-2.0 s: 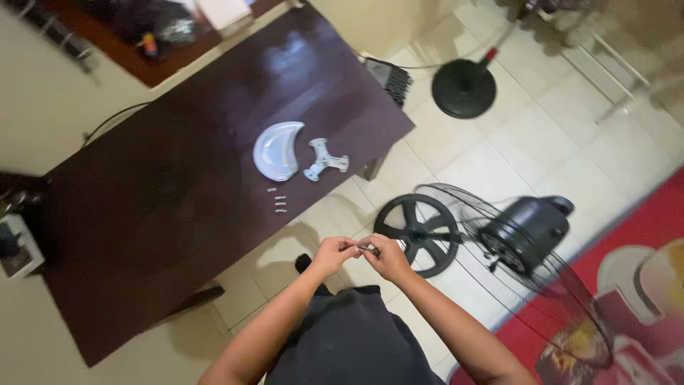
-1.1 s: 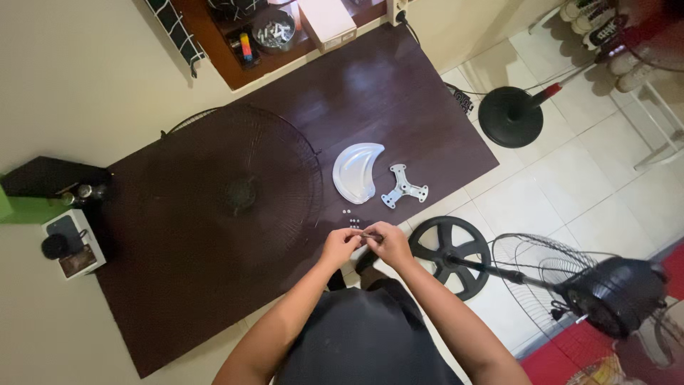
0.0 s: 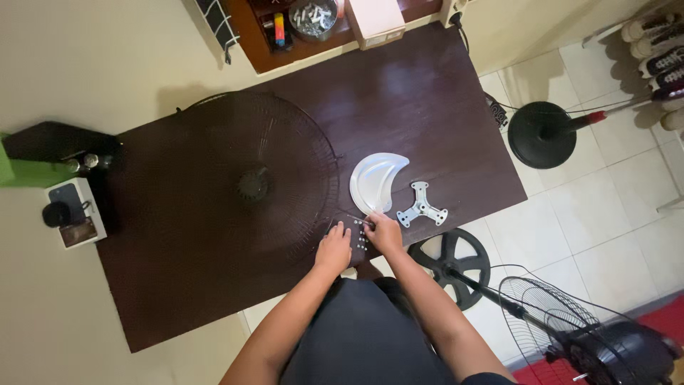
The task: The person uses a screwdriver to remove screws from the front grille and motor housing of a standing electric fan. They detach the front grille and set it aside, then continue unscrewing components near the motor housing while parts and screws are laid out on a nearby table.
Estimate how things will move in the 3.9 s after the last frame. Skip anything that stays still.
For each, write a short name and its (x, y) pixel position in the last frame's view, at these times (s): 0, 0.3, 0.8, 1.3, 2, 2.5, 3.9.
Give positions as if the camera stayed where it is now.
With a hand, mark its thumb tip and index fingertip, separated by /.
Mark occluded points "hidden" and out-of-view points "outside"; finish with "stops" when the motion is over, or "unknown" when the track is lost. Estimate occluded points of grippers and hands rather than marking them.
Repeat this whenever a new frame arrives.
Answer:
yellow-handled screwdriver: (370, 224) (375, 223) (423, 264) (488, 338) outside (524, 369) (517, 353)
small silver screw: (361, 221) (377, 224) stops
left hand: (349, 250)/(347, 229) (351, 254)/(348, 230) (408, 269)/(407, 263) (464, 337)/(466, 333) (545, 372)/(547, 362) (544, 341)/(543, 338) (481, 301)/(476, 290)
right hand: (366, 226)/(368, 222) (370, 227)/(375, 221) (416, 265)/(418, 266) (483, 343)/(476, 335) outside (520, 372)/(523, 365) (516, 353)/(512, 345)

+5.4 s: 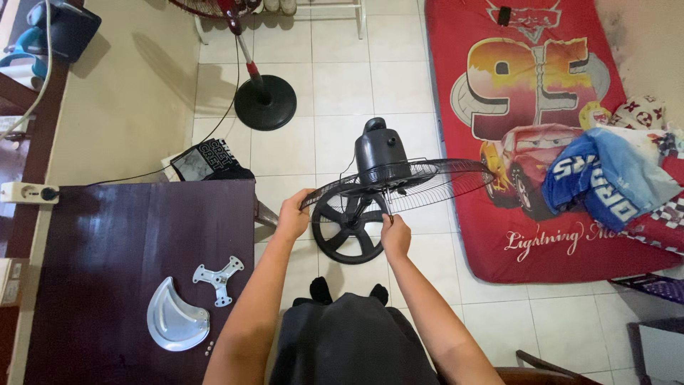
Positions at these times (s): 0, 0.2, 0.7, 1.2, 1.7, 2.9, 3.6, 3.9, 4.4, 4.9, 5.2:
right hand: (385, 215)/(388, 226) (388, 211)/(388, 225) (392, 219)/(385, 225) (384, 218)/(384, 223) (390, 223)/(384, 227) (382, 225)/(377, 228) (387, 224)/(375, 229) (378, 223)/(378, 229) stops

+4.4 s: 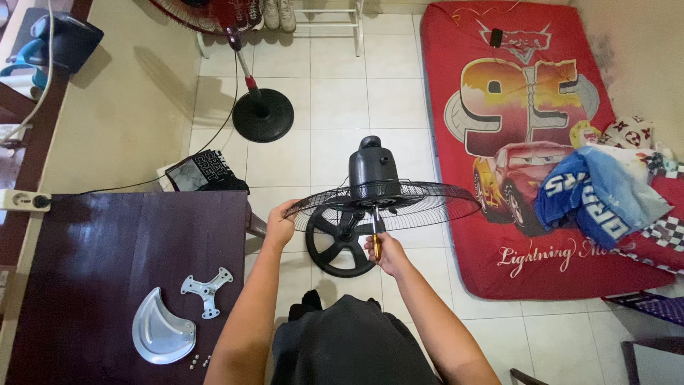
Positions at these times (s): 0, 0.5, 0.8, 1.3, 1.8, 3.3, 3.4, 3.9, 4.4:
yellow-handled screwdriver: (375, 236) (376, 233) (379, 237) (376, 233) (376, 238) (375, 238) (375, 240) (374, 240) (377, 268)
black wire fan grille with open center ring: (379, 200) (378, 200) (379, 202) (378, 202) (378, 203) (377, 206) (376, 207) (372, 213) (371, 229)
left hand: (298, 211)/(304, 202) (297, 211)/(303, 203) (296, 213)/(302, 205) (295, 217)/(302, 207) (295, 216)/(301, 207) (296, 219)/(301, 210) (296, 219)/(302, 209) (290, 222)/(297, 214) (289, 233)/(294, 226)
right hand: (378, 234)/(370, 240) (373, 236)/(377, 238) (380, 235)/(372, 238) (372, 237)/(377, 237) (378, 237)/(371, 239) (377, 238)/(372, 244) (373, 237)/(364, 243) (374, 239)/(375, 243) (369, 248)/(371, 237)

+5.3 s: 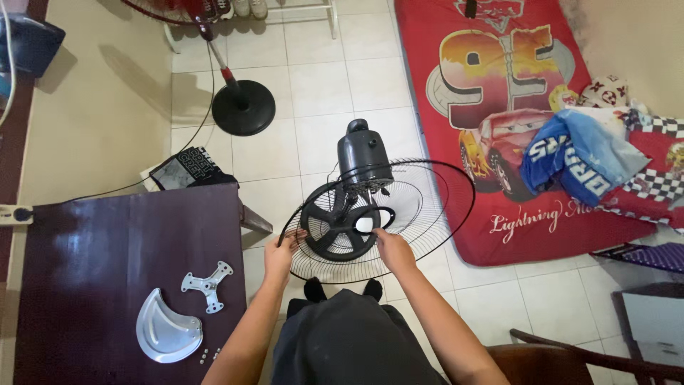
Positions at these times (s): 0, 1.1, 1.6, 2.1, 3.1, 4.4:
yellow-handled screwdriver: (379, 240) (395, 238) (391, 230) (395, 231) (388, 256) (179, 381)
black wire fan grille with open center ring: (375, 219) (371, 204) (382, 214) (391, 216) (301, 217) outside
left hand: (292, 236)/(301, 231) (289, 235)/(300, 229) (293, 235)/(304, 229) (300, 238)/(312, 231) (261, 320)/(267, 303) outside
right hand: (379, 240)/(375, 232) (388, 234)/(388, 221) (386, 234)/(388, 229) (393, 234)/(393, 231) (369, 234)/(365, 237) outside/(183, 380)

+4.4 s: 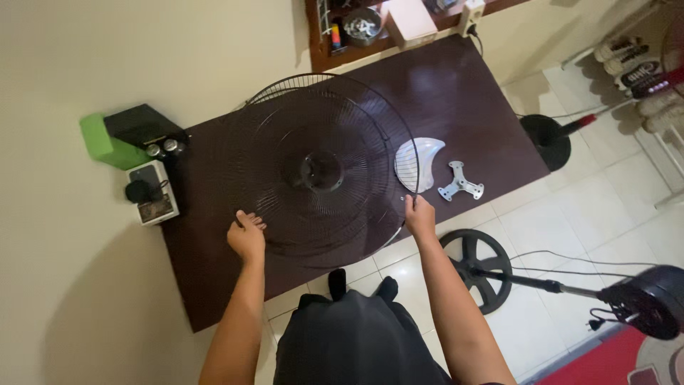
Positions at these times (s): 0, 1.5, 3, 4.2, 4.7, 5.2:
yellow-handled screwdriver: (414, 203) hidden hidden hidden (507, 297) (509, 321)
small silver screw: hidden hidden (427, 208) (439, 216) stops
left hand: (240, 210)/(255, 214) (307, 199)/(286, 180) (415, 231)/(406, 207) (459, 236)/(453, 226) (495, 311)/(491, 307) (493, 328)/(489, 324)
right hand: (407, 195)/(412, 205) (394, 207)/(395, 209) (425, 214)/(424, 211) (462, 226)/(461, 231) (520, 284)/(511, 287) (500, 319)/(493, 308)

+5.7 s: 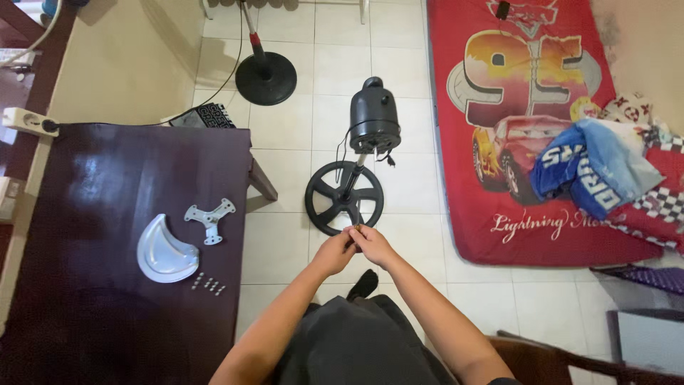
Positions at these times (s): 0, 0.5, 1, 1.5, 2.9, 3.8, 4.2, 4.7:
yellow-handled screwdriver: (355, 225) (395, 189) (382, 181) (375, 177) (377, 175) stops
left hand: (355, 245)/(357, 240) (367, 196)/(365, 192) (353, 146)/(336, 143) (367, 137)/(347, 135) (368, 133)/(346, 134) (368, 135)/(342, 132) (370, 136)/(349, 127) (368, 136)/(352, 131)
right hand: (353, 231)/(344, 233) (389, 196)/(389, 202) (384, 188)/(380, 196) (377, 185)/(373, 190) (378, 181)/(374, 188) (378, 177)/(370, 183) (379, 174)/(375, 186) (375, 172)/(374, 187)

